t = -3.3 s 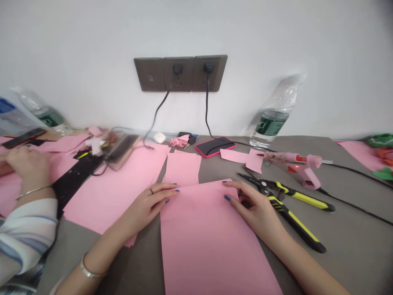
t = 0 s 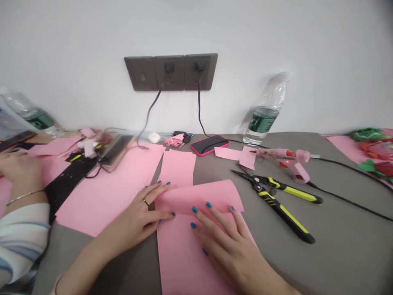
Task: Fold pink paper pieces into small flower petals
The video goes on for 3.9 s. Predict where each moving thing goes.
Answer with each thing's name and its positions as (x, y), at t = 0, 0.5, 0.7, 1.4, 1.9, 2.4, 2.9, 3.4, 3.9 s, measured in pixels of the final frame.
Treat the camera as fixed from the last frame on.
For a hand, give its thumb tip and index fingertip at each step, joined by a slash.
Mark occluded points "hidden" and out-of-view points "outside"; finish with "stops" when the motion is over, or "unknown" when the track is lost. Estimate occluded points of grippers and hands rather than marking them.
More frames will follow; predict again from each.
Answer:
left hand: (157, 213)/(173, 218) (155, 214)/(173, 218) (162, 221)/(173, 219) (173, 241)/(183, 223) (179, 252)/(185, 225) (180, 253)/(187, 226) (178, 252)/(188, 226) stops
right hand: (212, 241)/(192, 228) (203, 247)/(190, 218) stops

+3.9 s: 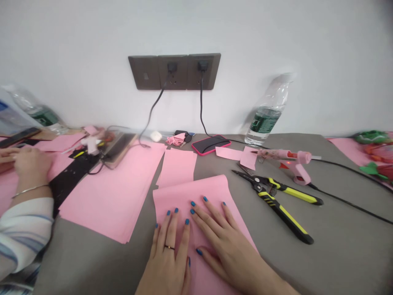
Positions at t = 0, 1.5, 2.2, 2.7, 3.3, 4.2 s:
large pink paper sheet: (194, 238) (195, 235) (198, 228) (201, 230) (201, 231) (206, 233)
left hand: (176, 251)/(189, 224) (176, 247)/(187, 223) (175, 246)/(188, 224) (184, 242)/(188, 215) (185, 243)/(187, 213) (195, 232)/(194, 209)
right hand: (202, 242)/(189, 215) (202, 244)/(189, 216) (214, 234)/(203, 209) (224, 232)/(219, 203) (224, 231)/(217, 204) (223, 229)/(214, 203)

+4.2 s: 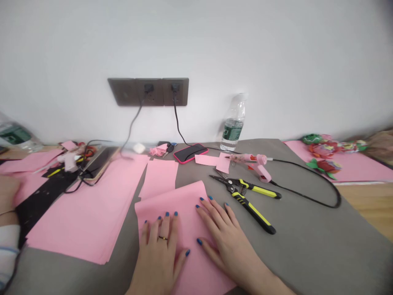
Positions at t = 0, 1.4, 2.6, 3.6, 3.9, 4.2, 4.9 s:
large pink paper sheet: (188, 239) (190, 242) (186, 244) (185, 248) (180, 245) (177, 244) (183, 242)
left hand: (178, 240)/(176, 217) (191, 244)/(182, 215) (181, 245)/(179, 223) (178, 212)/(173, 191) (151, 217)/(145, 197) (148, 219)/(150, 199) (145, 219)/(142, 197)
right hand: (205, 234)/(195, 209) (186, 214)/(173, 193) (190, 222)/(185, 197) (193, 219)/(186, 197) (196, 221)/(186, 196) (179, 211)/(174, 194) (198, 204)/(197, 183)

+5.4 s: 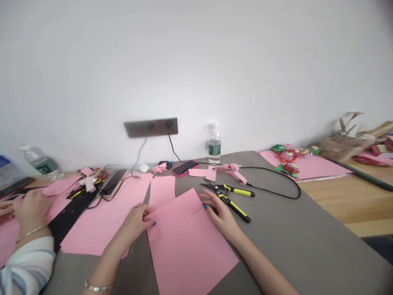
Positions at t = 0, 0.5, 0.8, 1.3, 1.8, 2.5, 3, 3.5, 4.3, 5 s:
large pink paper sheet: (187, 243) (187, 237) (185, 231) (185, 233) (191, 240) (189, 240) (188, 244) (199, 240) (189, 245) (192, 234)
left hand: (150, 221)/(151, 218) (166, 211)/(167, 214) (160, 209)/(164, 213) (159, 211)/(163, 210) (154, 213)/(162, 216) (169, 220)/(163, 228) (176, 233)/(185, 216) (182, 245)/(189, 222) (173, 247)/(163, 224) (181, 265)/(189, 239)
right hand: (206, 206)/(202, 190) (209, 199)/(204, 198) (205, 206)/(199, 204) (207, 213)/(199, 199) (212, 202)/(210, 209) (204, 208)/(205, 207) (195, 240)/(182, 217) (176, 255)/(174, 221) (213, 224)/(208, 206) (208, 272)/(183, 242)

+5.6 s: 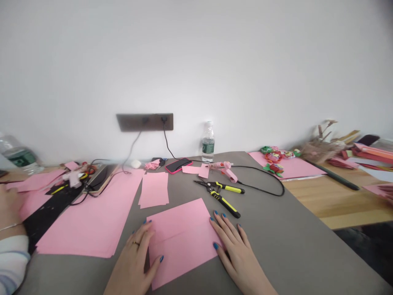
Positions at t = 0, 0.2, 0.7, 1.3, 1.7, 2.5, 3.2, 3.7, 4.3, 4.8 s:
large pink paper sheet: (183, 240) (185, 239) (177, 223) (185, 220) (184, 226) (182, 226) (178, 225) (177, 224) (179, 223) (183, 228)
left hand: (153, 249)/(155, 230) (160, 234)/(165, 216) (143, 216)/(147, 211) (166, 239)/(175, 228) (174, 233)/(179, 213) (167, 223)/(175, 207) (169, 225)/(177, 209) (166, 229)/(169, 208) (161, 212)/(154, 190) (168, 227)/(169, 212)
right hand: (218, 240)/(209, 219) (223, 239)/(216, 217) (226, 235)/(224, 220) (212, 206)/(209, 204) (207, 217)/(191, 210) (211, 226)/(192, 226) (187, 225)/(179, 208) (185, 231)/(179, 209) (191, 223)/(182, 200) (200, 216)/(184, 198)

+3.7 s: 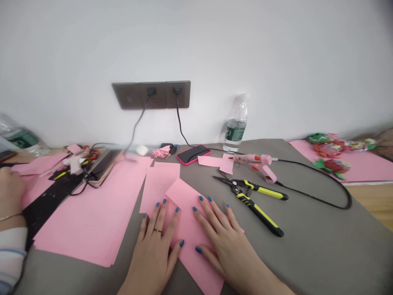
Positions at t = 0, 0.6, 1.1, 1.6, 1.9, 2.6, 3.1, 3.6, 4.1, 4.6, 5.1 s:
large pink paper sheet: (190, 232) (193, 235) (199, 241) (187, 257) (192, 257) (186, 257) (192, 259) (191, 260) (191, 260) (194, 261) (192, 258)
left hand: (176, 236)/(180, 211) (170, 215)/(161, 187) (179, 235)/(181, 216) (170, 276)/(169, 283) (176, 264)/(185, 266) (171, 242)/(183, 219) (175, 243)/(184, 217) (175, 242)/(185, 218) (174, 242)/(188, 222) (178, 249)/(192, 228) (185, 254)/(192, 226)
right hand: (199, 241)/(193, 212) (210, 234)/(198, 204) (222, 228)/(201, 201) (204, 242)/(188, 211) (203, 235)/(186, 215) (199, 239)/(187, 215) (205, 231)/(192, 207) (205, 229)/(188, 214) stops

